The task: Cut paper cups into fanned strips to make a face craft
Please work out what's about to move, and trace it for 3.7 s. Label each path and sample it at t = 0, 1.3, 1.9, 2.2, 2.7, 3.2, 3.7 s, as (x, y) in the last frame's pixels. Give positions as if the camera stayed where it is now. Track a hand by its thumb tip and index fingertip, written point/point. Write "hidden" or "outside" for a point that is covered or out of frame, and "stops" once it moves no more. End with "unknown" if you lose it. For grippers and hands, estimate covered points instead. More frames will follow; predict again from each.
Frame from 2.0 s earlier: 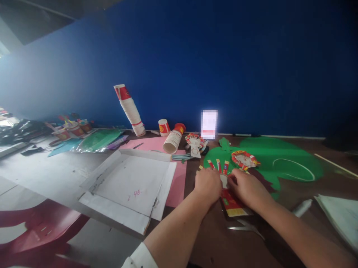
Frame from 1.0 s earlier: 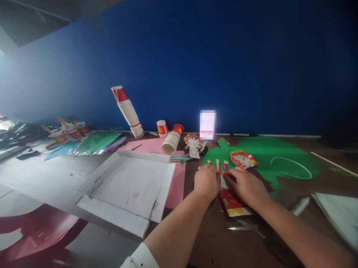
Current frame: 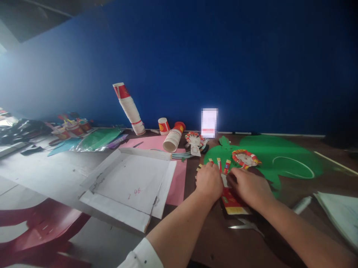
paper cup cut into fanned strips: (225, 182) (225, 181) (226, 180) (218, 173) (216, 153) (228, 161) (216, 168)
left hand: (218, 173)/(217, 173) (219, 184)/(220, 185) (221, 184)/(221, 187) (214, 175)/(213, 177) (220, 159)/(217, 159) (227, 162)/(229, 159) (222, 175)/(218, 172)
right hand: (230, 176)/(232, 181) (230, 185)/(231, 190) (230, 184)/(232, 189) (261, 159)/(255, 159) (232, 171)/(228, 179) (252, 159)/(244, 156) (246, 164)/(242, 161)

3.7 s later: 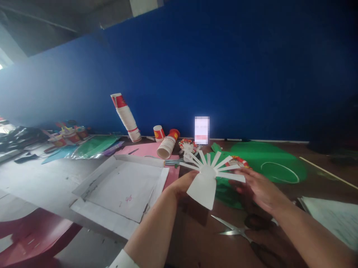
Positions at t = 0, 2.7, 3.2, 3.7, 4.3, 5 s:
paper cup cut into fanned strips: (207, 174) (205, 161) (201, 160) stops
black-handled scissors: (242, 232) hidden hidden (237, 201) (227, 189) (226, 190)
left hand: (211, 181)/(208, 178) (205, 167)/(204, 163) (203, 167)/(200, 161) (203, 164)/(201, 162) stops

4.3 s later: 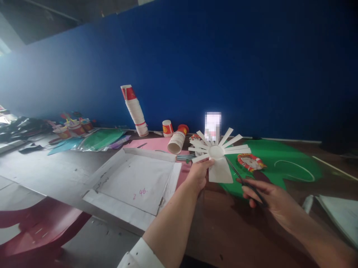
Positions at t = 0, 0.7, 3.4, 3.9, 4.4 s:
paper cup cut into fanned strips: (216, 153) (217, 154) (215, 158) (223, 162) (223, 167)
paper face figure with red-yellow hair and dark red body: (251, 163) (251, 163) hidden (274, 155) (238, 161)
black-handled scissors: (245, 185) (244, 185) (250, 220) stops
left hand: (219, 159)/(215, 157) (219, 159)/(214, 158) (216, 165)/(213, 157) (224, 170)/(222, 165) (228, 179)/(226, 175)

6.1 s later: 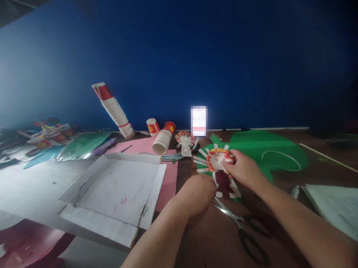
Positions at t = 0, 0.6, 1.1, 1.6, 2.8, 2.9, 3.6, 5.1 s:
paper face figure with red-yellow hair and dark red body: (219, 161) (220, 160) (220, 160) (220, 161) (233, 151) (236, 150) (218, 165) (219, 165)
left hand: (210, 192)/(210, 198) (209, 192)/(210, 198) (213, 192)/(213, 196) (214, 193)/(215, 196) (214, 194)/(214, 197) (214, 194)/(214, 197) (215, 190)/(213, 195) (219, 192)/(220, 195)
right hand: (224, 162)/(224, 157) (224, 162)/(225, 153) (222, 164)/(225, 153) (222, 164)/(228, 149) (237, 152)/(238, 147) (238, 152)/(239, 148) (225, 161)/(229, 149) (233, 180)/(240, 184)

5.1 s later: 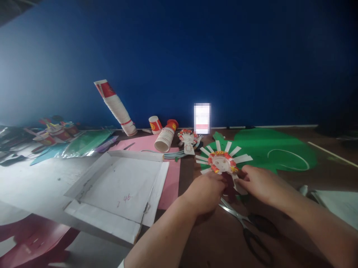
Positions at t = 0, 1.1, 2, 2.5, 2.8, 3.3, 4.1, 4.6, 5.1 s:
paper cup cut into fanned strips: (223, 167) (222, 165) (222, 162) (222, 156) stops
paper face figure with red-yellow hair and dark red body: (222, 164) (221, 162) (221, 158) stops
left hand: (222, 190)/(223, 194) (212, 175)/(210, 182) (215, 175)/(215, 180) (221, 165)/(219, 164) (225, 166)/(220, 163) (222, 165)/(218, 166) stops
right hand: (237, 179)/(244, 183) (233, 175)/(239, 181) (227, 171)/(231, 175) (224, 168)/(223, 167) (225, 169)/(223, 168) (223, 169)/(221, 167) (226, 169)/(226, 169) stops

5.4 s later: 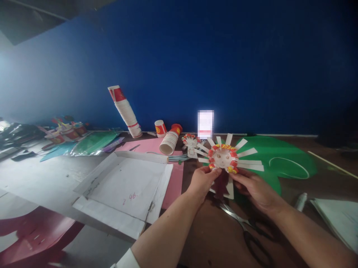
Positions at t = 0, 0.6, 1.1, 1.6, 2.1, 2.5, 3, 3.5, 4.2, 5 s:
right hand: (228, 172)/(228, 174) (228, 174)/(229, 178) (228, 174)/(229, 178) (228, 176)/(228, 177) (227, 176)/(222, 171) (225, 172)/(221, 170) (221, 175)/(220, 171) stops

